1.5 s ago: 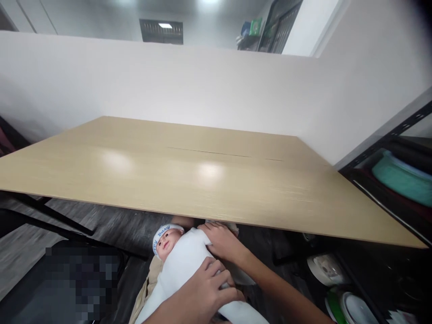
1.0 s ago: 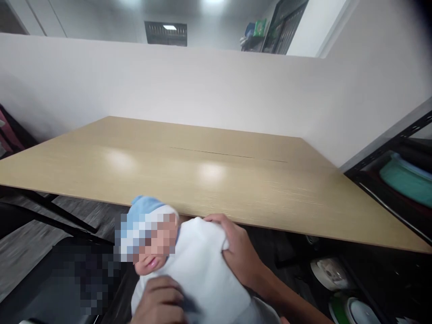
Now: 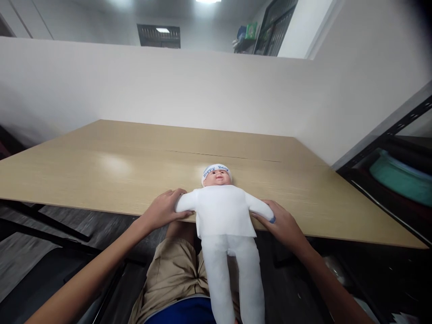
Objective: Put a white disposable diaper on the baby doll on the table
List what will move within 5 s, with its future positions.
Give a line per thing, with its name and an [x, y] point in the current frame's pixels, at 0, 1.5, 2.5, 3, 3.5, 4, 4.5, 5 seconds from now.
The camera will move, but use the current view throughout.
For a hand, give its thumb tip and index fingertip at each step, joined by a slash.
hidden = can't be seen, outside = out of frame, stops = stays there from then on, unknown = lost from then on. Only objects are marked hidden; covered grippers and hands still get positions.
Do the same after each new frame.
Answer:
baby doll in white outfit: [225, 225] [214, 151] [212, 147] stops
white disposable diaper: [230, 256] [230, 256] [230, 256] [224, 255] [235, 249] [216, 235] [214, 235] [211, 223]
left hand: [192, 211]/[187, 196] [190, 149]/[186, 143] unknown
right hand: [254, 212]/[257, 205] [236, 153]/[238, 147] unknown

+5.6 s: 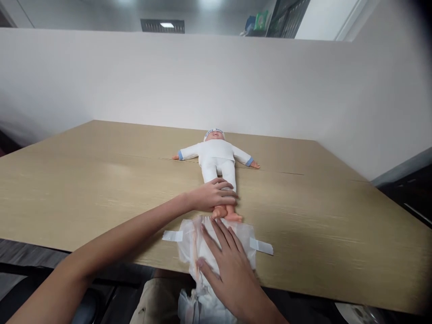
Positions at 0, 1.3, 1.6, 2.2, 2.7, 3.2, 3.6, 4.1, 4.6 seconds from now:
baby doll in white outfit: [217, 157] [209, 147] [215, 148] [214, 161] [214, 159] [214, 159] [214, 159] [214, 164] [216, 174]
white disposable diaper: [211, 270] hidden [211, 190] [211, 190] [211, 190] [213, 184] [216, 161] [215, 174] [215, 184]
left hand: [226, 207]/[234, 206] [231, 155]/[239, 142] [231, 173]/[238, 162] [180, 199]/[198, 192] [186, 194]/[200, 194] [200, 181]/[202, 180] [210, 142]/[210, 145] [208, 152]/[208, 162] [200, 156]/[199, 155]

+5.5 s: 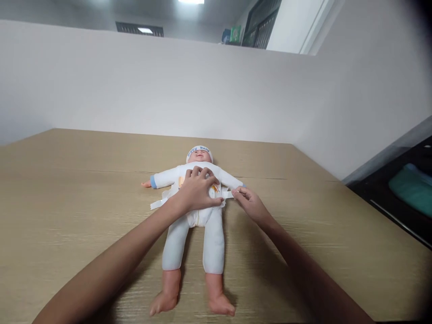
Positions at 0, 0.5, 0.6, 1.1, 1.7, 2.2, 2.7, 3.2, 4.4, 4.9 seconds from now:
white disposable diaper: [200, 207] [199, 207] [198, 208] [198, 200] [195, 203] [197, 202] [198, 202] [193, 203] [197, 196] [196, 199]
left hand: [222, 200]/[220, 185] [220, 198]/[218, 178] [221, 198]/[219, 177] [170, 193]/[168, 189] [163, 187]/[154, 199] [184, 169]/[183, 184] [184, 177]/[181, 178] [186, 238]/[182, 242] [194, 211]/[189, 212] [191, 211]/[179, 199]
right hand: [232, 189]/[237, 200] [215, 188]/[214, 185] [217, 195]/[211, 184] [213, 195]/[207, 183] [180, 186]/[182, 182] [185, 179]/[184, 168] [193, 178]/[187, 166] [203, 231]/[202, 234] [202, 219]/[203, 217] [206, 212]/[214, 206]

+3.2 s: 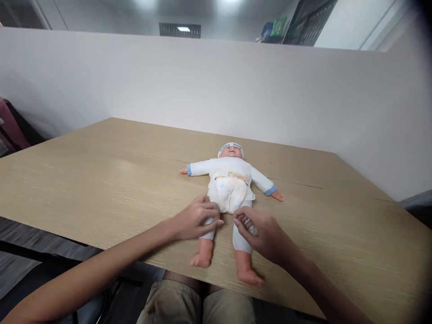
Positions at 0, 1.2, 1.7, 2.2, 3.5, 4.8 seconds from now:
baby doll in white outfit: [229, 176] [229, 176] [229, 176] [229, 176] [229, 176] outside
left hand: [222, 219]/[217, 222] [228, 200]/[222, 200] [224, 199]/[213, 188] [226, 198]/[222, 198] [207, 188]/[208, 182] unknown
right hand: [238, 216]/[236, 219] [234, 208]/[235, 206] [239, 202]/[246, 200] [237, 201]/[241, 203] [255, 203]/[253, 199] outside

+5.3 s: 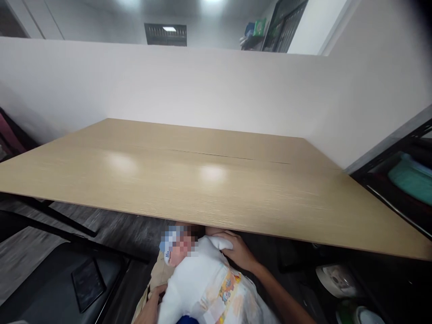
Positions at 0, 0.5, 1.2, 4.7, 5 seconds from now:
white disposable diaper: [231, 299] [230, 304] [238, 315] [229, 261] [229, 261]
left hand: [183, 290]/[183, 274] [176, 302]/[177, 284] [229, 306]/[228, 303] outside/[255, 308] outside/[258, 314]
right hand: [224, 250]/[211, 237] [231, 268]/[227, 265] [236, 264]/[235, 273] [261, 247]/[260, 242] [228, 259]/[214, 245]

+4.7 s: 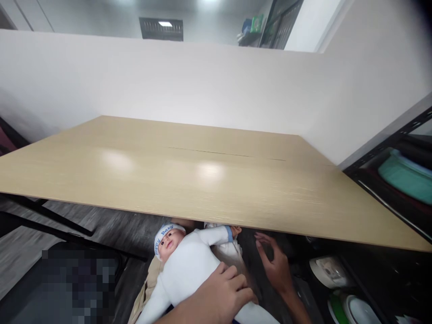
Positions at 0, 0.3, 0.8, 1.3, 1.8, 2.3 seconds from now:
baby doll in white outfit: [198, 273] [199, 272] [184, 280] [208, 289] [224, 229] [224, 225]
left hand: outside/[252, 299] [252, 314]/[254, 304] outside/[252, 311] [154, 293]/[151, 259] [192, 204]/[189, 193] [184, 205]/[180, 194]
right hand: [258, 241]/[257, 236] [225, 253]/[212, 240] [193, 248]/[187, 238] [232, 235]/[226, 211] [247, 202]/[245, 195] [256, 210]/[257, 204]

